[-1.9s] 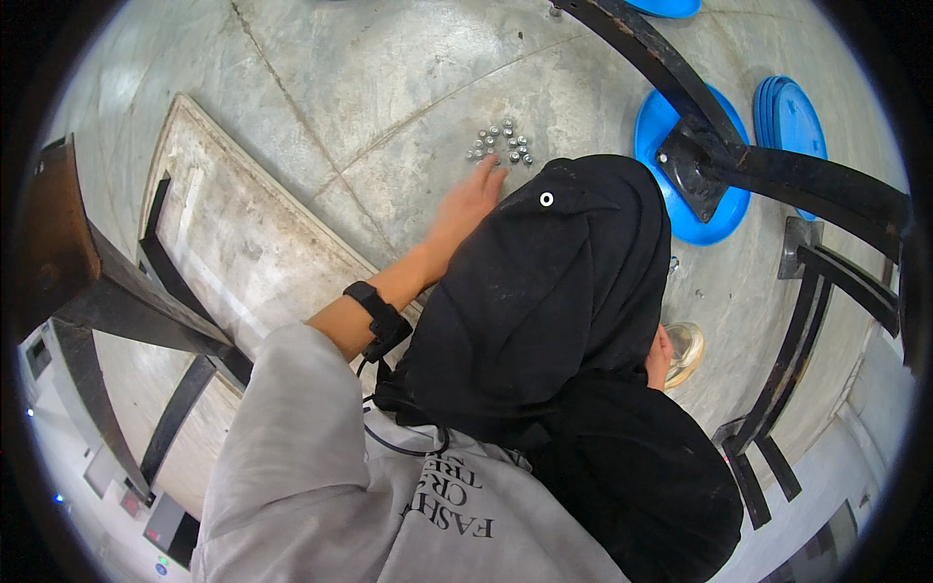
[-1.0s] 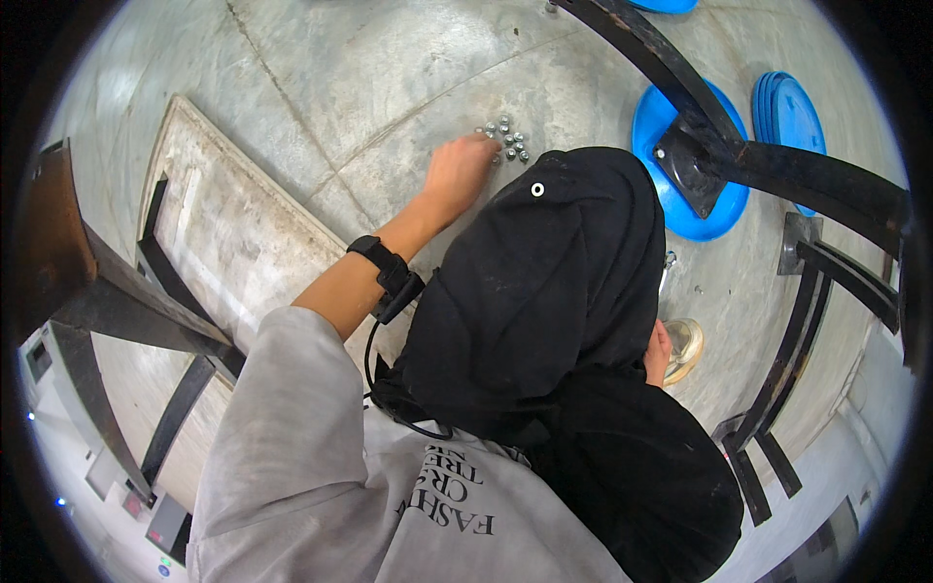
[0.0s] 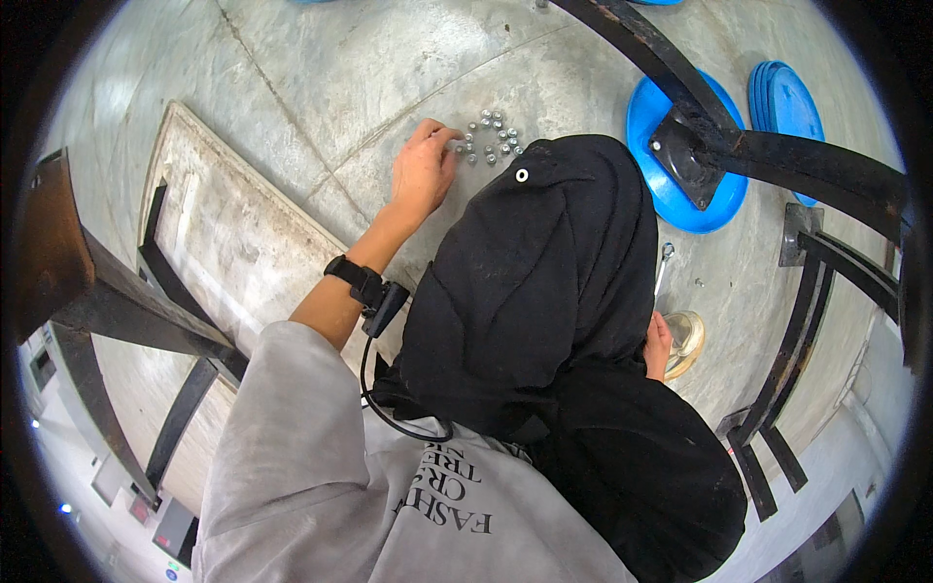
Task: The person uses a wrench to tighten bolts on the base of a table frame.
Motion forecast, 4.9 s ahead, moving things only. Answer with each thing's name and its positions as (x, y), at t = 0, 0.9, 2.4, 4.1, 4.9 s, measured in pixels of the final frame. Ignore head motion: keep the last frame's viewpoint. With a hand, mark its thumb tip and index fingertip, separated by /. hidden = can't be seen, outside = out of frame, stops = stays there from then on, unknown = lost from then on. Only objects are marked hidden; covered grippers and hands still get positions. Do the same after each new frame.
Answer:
silver combination wrench: (662, 273) (663, 275) (669, 278) (665, 214) (649, 192)
small silver bolt: hidden hidden hidden (696, 157) (672, 151)
left hand: (452, 149)/(460, 137) (461, 149)/(469, 136) (509, 161)/(505, 146) (626, 104)/(629, 98) (616, 153)/(626, 149)
right hand: (652, 311)/(642, 321) (651, 315)/(642, 318) (654, 324)/(645, 317) (667, 260)/(657, 272) (657, 231)/(645, 244)

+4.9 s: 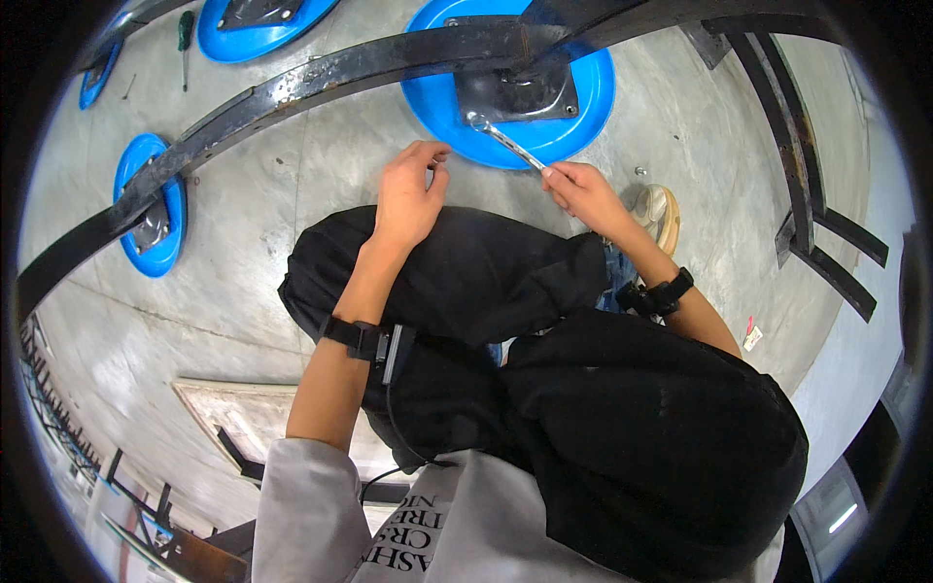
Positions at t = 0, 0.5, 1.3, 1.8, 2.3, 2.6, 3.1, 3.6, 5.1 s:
silver combination wrench: (513, 147) (498, 149) (468, 181) (510, 124) (518, 142) (489, 173) (489, 168) (509, 131) (497, 154)
left hand: (442, 166)/(448, 151) (458, 175)/(475, 134) (438, 163)/(472, 119) (449, 168)/(475, 123) (439, 154)/(444, 112) (445, 156)/(456, 127) (445, 156)/(464, 125) (443, 159)/(457, 125) (447, 163)/(465, 123)
right hand: (550, 175)/(552, 193) (526, 175)/(528, 195) (465, 183)/(449, 206) (539, 137)/(557, 147) (533, 179)/(524, 188) (502, 200)/(495, 210) (500, 191)/(490, 202) (544, 154)/(550, 165) (516, 186)/(511, 200)

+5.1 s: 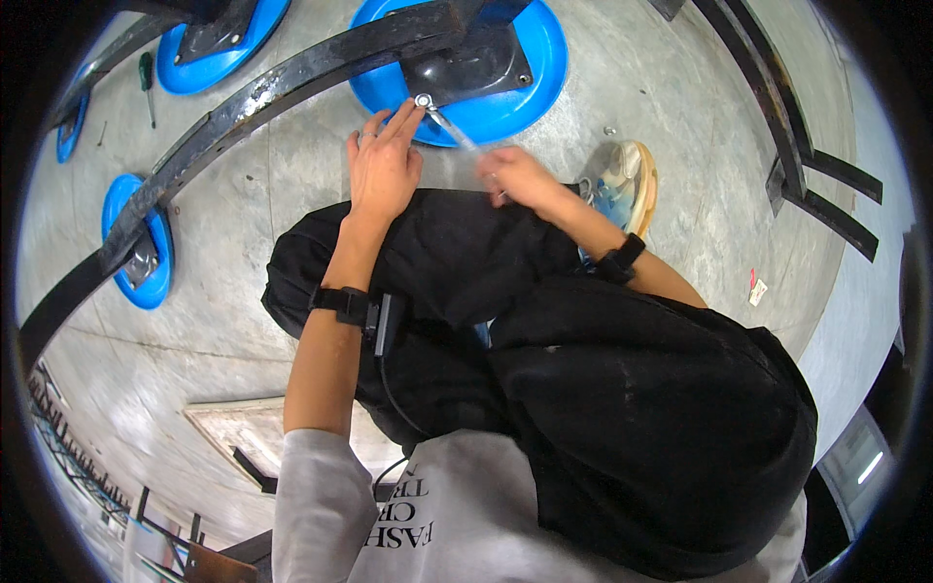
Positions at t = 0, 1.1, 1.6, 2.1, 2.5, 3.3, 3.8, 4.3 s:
silver combination wrench: (458, 136) (450, 155) (482, 99) (510, 121) (502, 126) (499, 129) (499, 131) (507, 131)
small silver bolt: (423, 101) (423, 102) (423, 102) (420, 103) hidden hidden hidden (388, 168)
left hand: (408, 151)/(420, 110) (409, 151)/(419, 111) (411, 143)/(413, 106) (427, 103)/(421, 92) (427, 95)/(400, 105) (434, 107)/(413, 110) (421, 105)/(402, 113) (396, 175)/(385, 165)
right hand: (481, 163)/(479, 179) (463, 178)/(460, 196) (525, 111)/(530, 129) (546, 144)/(536, 165) (540, 148)/(532, 168) stops

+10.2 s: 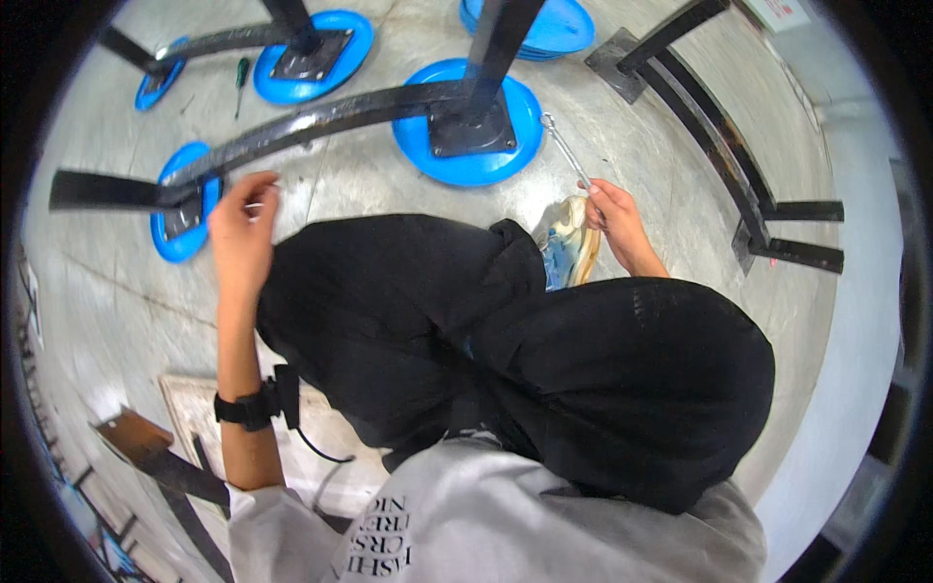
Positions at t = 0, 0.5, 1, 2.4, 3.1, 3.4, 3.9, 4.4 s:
silver combination wrench: (570, 156) (582, 178) (666, 176) (761, 288) (776, 259) (768, 252) (774, 296) (522, 260)
left hand: (274, 193)/(277, 179) (520, 31)/(485, 13) (512, 17)/(479, 2) (497, 237)/(506, 225) (496, 377)/(483, 339) (514, 370)/(514, 345) (486, 339)/(473, 332) (471, 324)/(468, 316)
right hand: (593, 191)/(581, 194) (598, 204)/(589, 213) (684, 210)/(672, 212) (759, 322)/(748, 318) (770, 295)/(760, 287) (765, 290)/(752, 281) (727, 309)/(723, 328) (504, 297)/(520, 311)

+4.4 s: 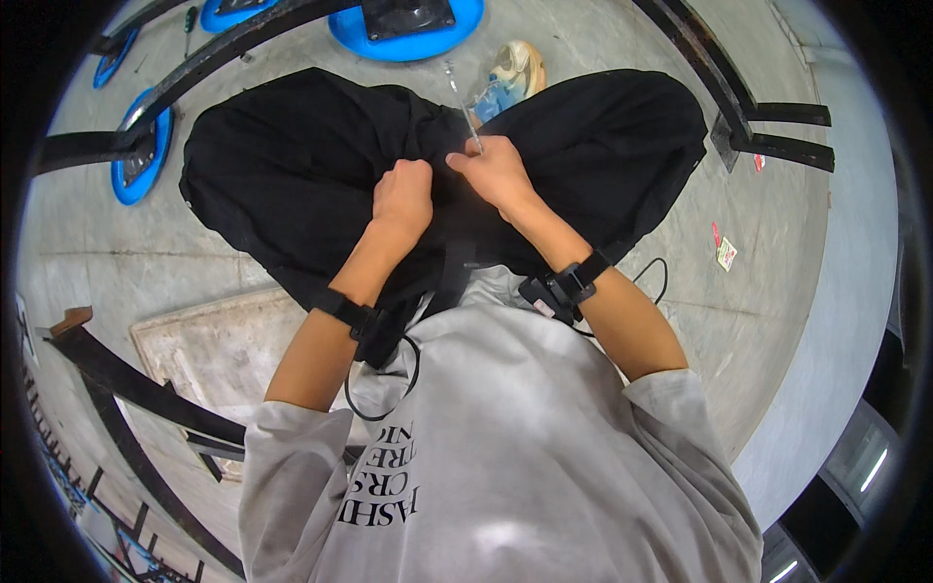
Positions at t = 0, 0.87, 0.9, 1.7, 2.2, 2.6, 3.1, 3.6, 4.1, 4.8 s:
silver combination wrench: (468, 117) (465, 147) (467, 148) (553, 85) outside (476, 11) (455, 25) (445, 25) (452, 26) (456, 34)
round blue plastic seat: (407, 20) (407, 20) (407, 20) (407, 20) (407, 20) (407, 20) (407, 20) (407, 20) (431, 35) (436, 35)
left hand: (421, 195)/(416, 187) (414, 125)/(420, 116) (422, 117)/(428, 109) (450, 141)/(447, 114) (421, 63)/(418, 56) outside outside outside outside (391, 28)/(345, 6)
right hand: (451, 156)/(472, 172) (468, 181)/(476, 198) (468, 181)/(477, 197) (554, 122)/(540, 131) (539, 14)/(527, 19) (488, 27)/(482, 35) (465, 43)/(462, 56) (447, 37)/(441, 49) (457, 43)/(456, 51) (469, 68)/(451, 51)

